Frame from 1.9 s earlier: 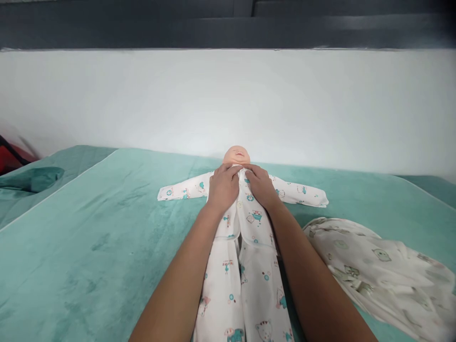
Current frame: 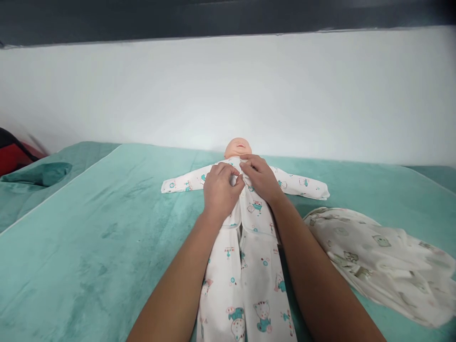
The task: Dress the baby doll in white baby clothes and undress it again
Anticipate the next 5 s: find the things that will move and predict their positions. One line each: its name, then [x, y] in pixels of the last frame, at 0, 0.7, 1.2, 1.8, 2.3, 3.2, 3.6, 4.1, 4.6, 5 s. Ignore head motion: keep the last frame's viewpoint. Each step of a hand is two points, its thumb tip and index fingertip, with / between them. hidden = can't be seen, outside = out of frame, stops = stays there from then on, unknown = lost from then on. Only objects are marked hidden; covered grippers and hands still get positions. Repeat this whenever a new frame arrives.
teal-print baby shirt: [242, 197] [242, 197] [240, 196] [240, 196] [240, 197] [279, 195] [283, 224] [283, 205] [272, 181] [276, 185]
left hand: [238, 177]/[238, 178] [236, 177]/[242, 179] [242, 197]/[246, 197] [243, 194]/[240, 197] [245, 192]/[233, 196] [176, 190]/[182, 177] [214, 171]/[220, 166] [201, 169]/[205, 166] [202, 168]/[203, 175] [200, 166]/[202, 173]
right hand: [242, 165]/[243, 175] [244, 161]/[241, 175] [243, 179]/[247, 191] [244, 176]/[242, 182] [247, 176]/[245, 179] [300, 186]/[297, 176] [260, 182]/[253, 171] [280, 174]/[274, 170] [210, 176]/[211, 177] [211, 175]/[205, 171]

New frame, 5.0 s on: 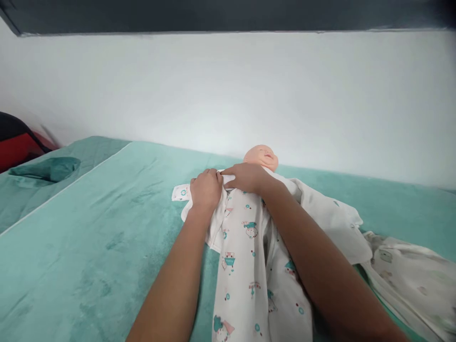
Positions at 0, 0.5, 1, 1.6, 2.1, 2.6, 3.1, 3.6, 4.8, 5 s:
baby doll: [256, 192] [286, 194] [270, 193] [263, 193] [272, 190] [258, 185] [250, 189] [258, 197] stops
teal-print baby shirt: [306, 204] [226, 216] [224, 212] [215, 215] [312, 227] [312, 229] [316, 230] [321, 232] stops
teal-print baby pants: [255, 271] [255, 271] [255, 271] [255, 271] [255, 271] [255, 271] [255, 271] [255, 271] [261, 291] [260, 294]
left hand: [217, 173]/[218, 180] [209, 181]/[213, 186] [206, 180]/[193, 154] [216, 186]/[215, 177] [246, 182]/[250, 169] [304, 192]/[303, 189] [295, 186]/[298, 182] [252, 194]/[241, 181] [242, 262]/[233, 233] [234, 251]/[230, 249]
right hand: [229, 185]/[222, 179] [258, 171]/[251, 166] [242, 175]/[235, 171] [279, 175]/[267, 170] [318, 194]/[312, 182] [318, 193]/[313, 184] unknown

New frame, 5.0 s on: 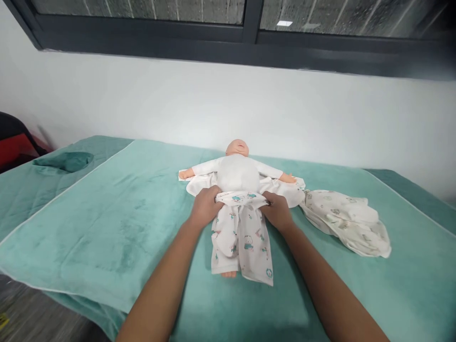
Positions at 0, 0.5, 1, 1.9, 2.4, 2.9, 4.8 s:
teal-print baby pants: [241, 231] [243, 237] [241, 245] [246, 241] [248, 269] [255, 271] [207, 230]
left hand: [223, 199]/[220, 199] [232, 219]/[222, 215] [236, 297]/[232, 230] [235, 255]/[240, 223] outside/[243, 295] [245, 227]/[243, 187] [238, 172]/[237, 173]
right hand: [260, 204]/[263, 206] [258, 220]/[264, 221] [257, 295]/[264, 226] [267, 252]/[262, 240] [296, 283]/[279, 262] [303, 207]/[280, 188] unknown

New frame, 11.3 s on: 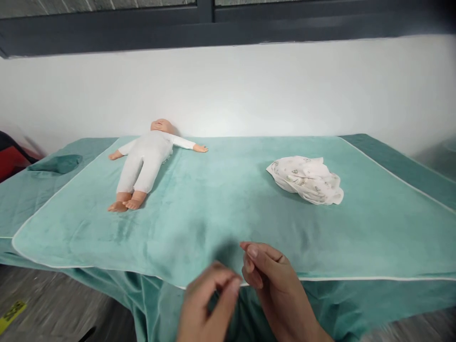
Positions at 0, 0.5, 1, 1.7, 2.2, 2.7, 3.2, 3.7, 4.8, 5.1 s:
cream baby shirt: [306, 179] [306, 179] [306, 179] [306, 179] [306, 179] [306, 179] [306, 179] [306, 179] [306, 179] [297, 172]
right hand: [247, 246]/[246, 267] [238, 269]/[238, 288] [245, 267]/[232, 255] [266, 287]/[258, 254] [264, 276]/[248, 265] [257, 272]/[241, 249] [250, 277]/[237, 251] [245, 278]/[233, 250] [295, 197]/[294, 178] [311, 185]/[303, 179]

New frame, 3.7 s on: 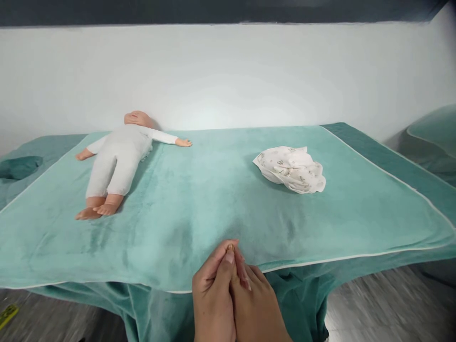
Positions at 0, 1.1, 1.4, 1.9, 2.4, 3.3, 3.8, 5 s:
cream baby shirt: [291, 169] [291, 169] [281, 165] [310, 144] [274, 167] [146, 252] [124, 231] [210, 175]
cream baby pants: hidden hidden hidden hidden [288, 209] [315, 177] [309, 181] [309, 181]
left hand: [232, 249]/[239, 251] [222, 237]/[226, 235] [219, 239]/[218, 214] [228, 219]/[219, 192] [202, 185]/[164, 153] [166, 192]/[172, 188] [117, 192]/[119, 181] [198, 169]/[202, 167]
right hand: [232, 280]/[218, 252] [280, 189]/[279, 170] [296, 176]/[287, 171] [332, 80]/[320, 78] unknown

